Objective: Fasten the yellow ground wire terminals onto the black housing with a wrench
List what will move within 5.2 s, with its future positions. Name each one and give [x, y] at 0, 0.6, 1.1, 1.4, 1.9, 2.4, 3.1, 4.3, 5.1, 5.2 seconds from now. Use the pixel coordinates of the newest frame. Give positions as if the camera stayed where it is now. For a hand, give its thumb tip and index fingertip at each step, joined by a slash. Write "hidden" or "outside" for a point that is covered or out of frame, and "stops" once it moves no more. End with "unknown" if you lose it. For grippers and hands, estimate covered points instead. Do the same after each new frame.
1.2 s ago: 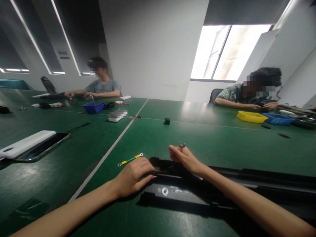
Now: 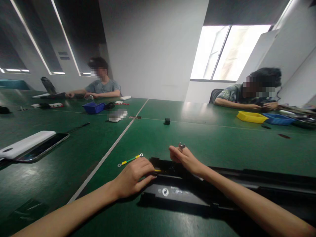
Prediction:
right hand: [170, 146]/[177, 162] [170, 146]/[177, 162] [171, 146]/[176, 161] [170, 147]/[176, 161] [168, 148]/[175, 162] [169, 148]/[176, 161] [162, 161]/[173, 169] [164, 155]/[172, 167] stops

